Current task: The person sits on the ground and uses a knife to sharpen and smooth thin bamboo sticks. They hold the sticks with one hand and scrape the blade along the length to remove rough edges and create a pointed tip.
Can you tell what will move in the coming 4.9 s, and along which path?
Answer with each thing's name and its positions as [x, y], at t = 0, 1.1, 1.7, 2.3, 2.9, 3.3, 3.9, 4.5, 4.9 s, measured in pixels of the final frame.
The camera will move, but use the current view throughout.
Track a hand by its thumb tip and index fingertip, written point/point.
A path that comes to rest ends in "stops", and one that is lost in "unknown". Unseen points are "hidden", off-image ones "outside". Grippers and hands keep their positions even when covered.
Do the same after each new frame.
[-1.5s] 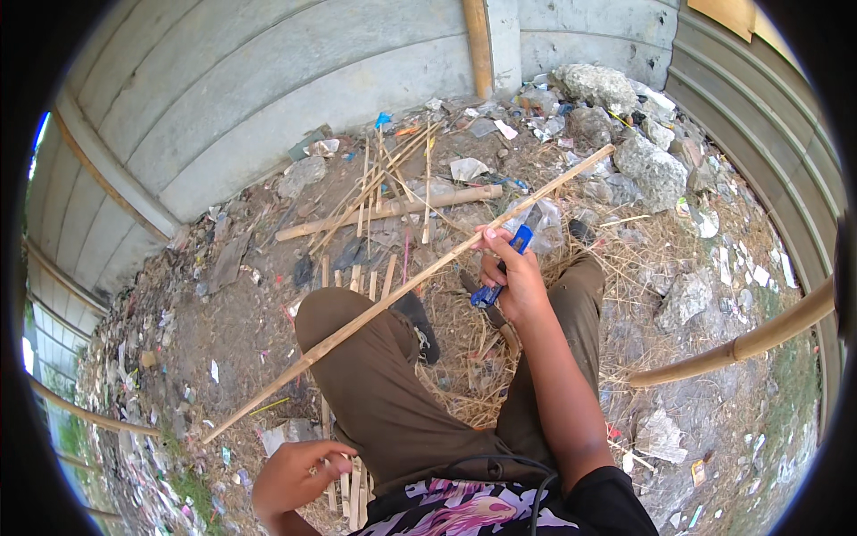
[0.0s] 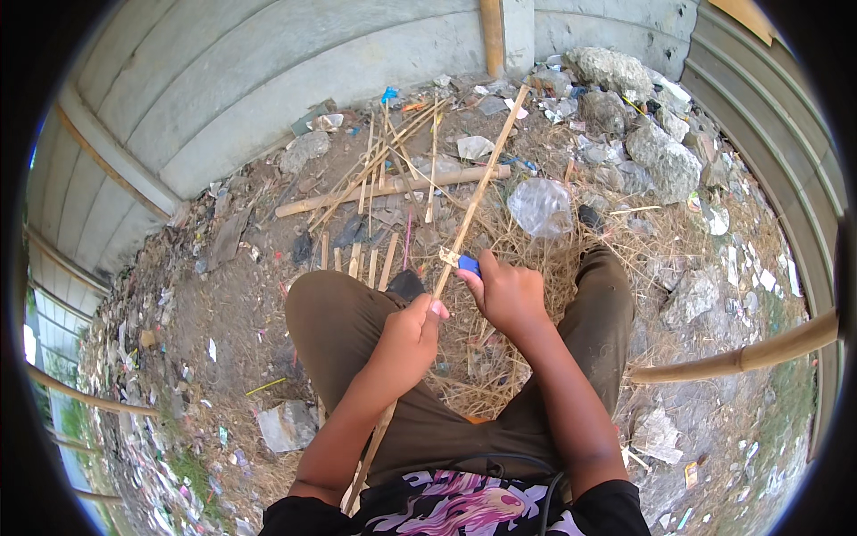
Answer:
long thin bamboo strip: [437, 295] [438, 315] [463, 300] [452, 297] [471, 307] [455, 295] [451, 297] [469, 317] [452, 313]
blue utility knife: [471, 267] [530, 268] [509, 247] [491, 266] [542, 220] [490, 264] [484, 273] [536, 212] [510, 234]
left hand: [438, 304]/[444, 319] [412, 399]/[423, 400] [454, 339]/[452, 326] [452, 306]/[456, 290] [461, 336]/[465, 315] [452, 325]/[458, 328] [449, 327]/[446, 334] [450, 368]/[447, 377] [431, 376]/[434, 390]
right hand: [460, 273]/[489, 274] [534, 238]/[516, 269] [485, 244]/[489, 260] [485, 267]/[502, 271] [545, 209]/[554, 226] [490, 242]/[499, 255] [487, 252]/[497, 266] [543, 221]/[544, 225] [495, 226]/[499, 249]

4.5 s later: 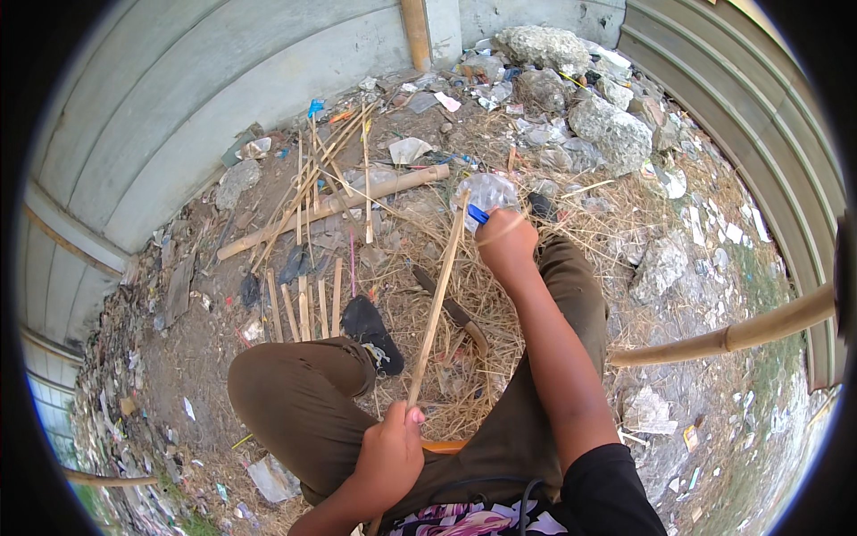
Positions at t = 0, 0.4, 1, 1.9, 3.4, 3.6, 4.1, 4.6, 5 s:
long thin bamboo strip: [424, 355] [406, 354] [388, 347] [394, 335] [407, 341] [386, 341] [394, 347] [410, 347] [438, 348]
blue utility knife: [481, 217] [456, 249] [424, 255] [416, 335] [435, 270] [408, 341] [420, 286] [441, 249] [492, 197]
left hand: [416, 414]/[415, 421] [398, 426]/[405, 436] [395, 405]/[399, 418] [389, 391]/[400, 416] [400, 397]/[412, 420] [384, 394]/[397, 416] [392, 398]/[405, 421] [408, 407]/[418, 428] [427, 413]/[429, 433]
right hand: [490, 226]/[492, 229] [437, 244]/[446, 268] [429, 254]/[439, 261] [408, 301]/[426, 314] [425, 262]/[437, 271] [397, 309]/[416, 323] [421, 269]/[432, 284] [438, 239]/[445, 241] [485, 208]/[493, 209]

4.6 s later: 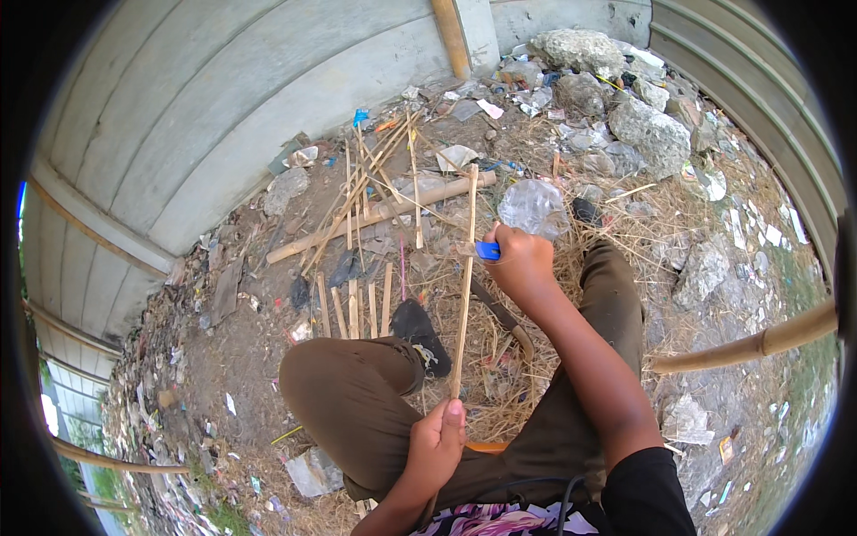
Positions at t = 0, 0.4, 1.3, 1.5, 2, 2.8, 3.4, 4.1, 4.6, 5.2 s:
long thin bamboo strip: [461, 346] [487, 348] [448, 344] [448, 343] [448, 343] [473, 351] [475, 348] [472, 345] [491, 348] [466, 344]
blue utility knife: [491, 252] [540, 202] [472, 337] [473, 331] [474, 298] [513, 221] [520, 224] [500, 272] [537, 207] [499, 274]
left hand: [456, 404]/[463, 425] [473, 410]/[474, 431] [451, 393]/[455, 413] [451, 395]/[456, 414] [450, 394]/[456, 415] [469, 405]/[468, 423] [466, 408]/[474, 424] [464, 405]/[467, 425] [480, 410]/[474, 427] [464, 400]/[465, 412]
right hand: [488, 242]/[496, 244] [533, 213]/[540, 213] [475, 304]/[489, 318] [476, 297]/[491, 312] [479, 276]/[487, 286] [513, 218]/[516, 218] [502, 230]/[514, 241] [488, 260]/[498, 267] [536, 211]/[539, 208] [498, 272]/[505, 272]

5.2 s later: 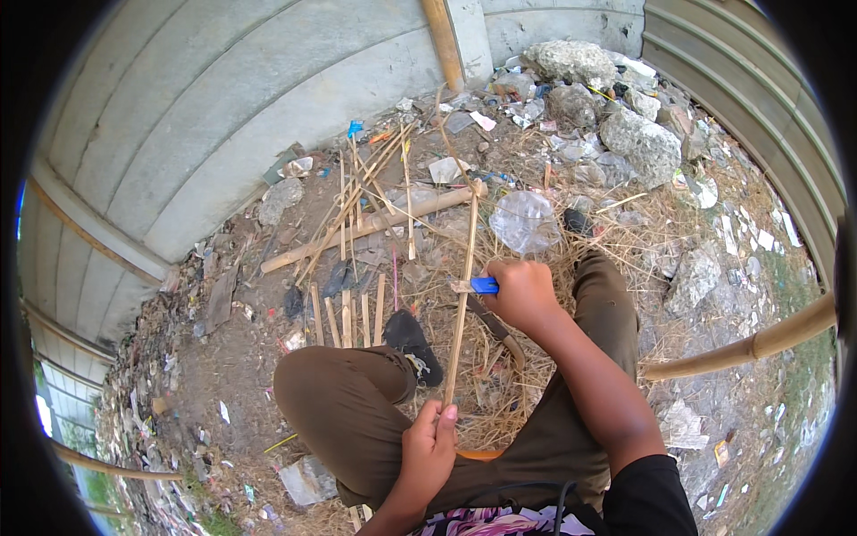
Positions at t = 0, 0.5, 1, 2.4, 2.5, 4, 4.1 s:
blue utility knife: [487, 285] [500, 243] [503, 250] [467, 318] [465, 332] stops
right hand: [486, 284]/[493, 284] [505, 249]/[507, 250] [484, 260]/[497, 275] [465, 315]/[473, 313] [462, 324]/[473, 325] [470, 325]/[479, 324] [472, 323]/[481, 322]

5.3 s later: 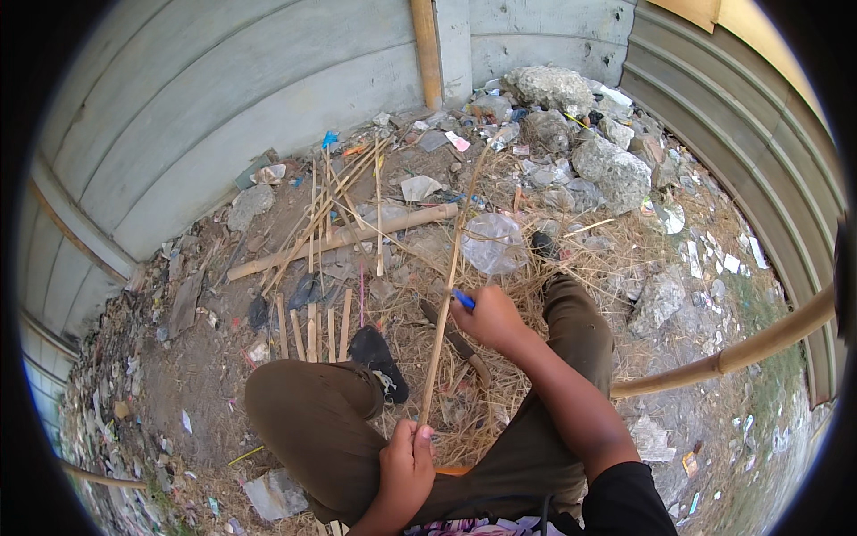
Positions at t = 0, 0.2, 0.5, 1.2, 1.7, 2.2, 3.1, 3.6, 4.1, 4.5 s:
blue utility knife: [466, 301] [450, 347] [454, 342] [477, 280] [450, 357] [443, 346] [445, 352] [463, 329] [462, 310] [488, 274]
right hand: [457, 308]/[473, 315] [452, 342]/[463, 343] [461, 334]/[469, 336] [457, 298]/[472, 311] [440, 341]/[447, 341] [435, 313]/[447, 322] [444, 348]/[457, 346] [462, 333]/[472, 335] [467, 305]/[473, 308] [476, 289]/[486, 300]

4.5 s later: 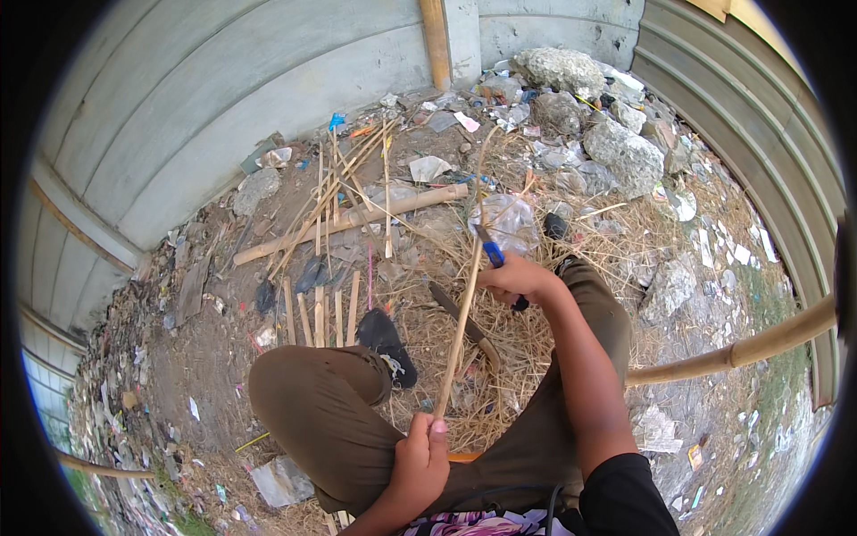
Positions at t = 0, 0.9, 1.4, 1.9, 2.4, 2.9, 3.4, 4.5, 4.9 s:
long thin bamboo strip: [451, 368] [434, 370] [455, 378] [420, 355] [427, 366] [423, 367] [420, 365] [424, 371] [446, 376]
blue utility knife: [495, 257] [463, 304] [498, 253] [442, 357] [459, 289] [458, 320] [447, 333] [456, 322] [490, 273]
left hand: [443, 424]/[440, 430] [432, 410]/[435, 429] [448, 417]/[447, 433] [421, 390]/[416, 402] [433, 403]/[425, 407] [425, 403]/[424, 405] [421, 401]/[416, 406] [421, 405]/[415, 404] [440, 413]/[430, 411]
right hand: [483, 273]/[493, 285] [461, 292]/[469, 297] [488, 262]/[500, 270] [437, 333]/[451, 345] [466, 283]/[478, 290] [459, 314]/[471, 318] [454, 315]/[462, 320] [455, 320]/[462, 320] [490, 284]/[501, 287]

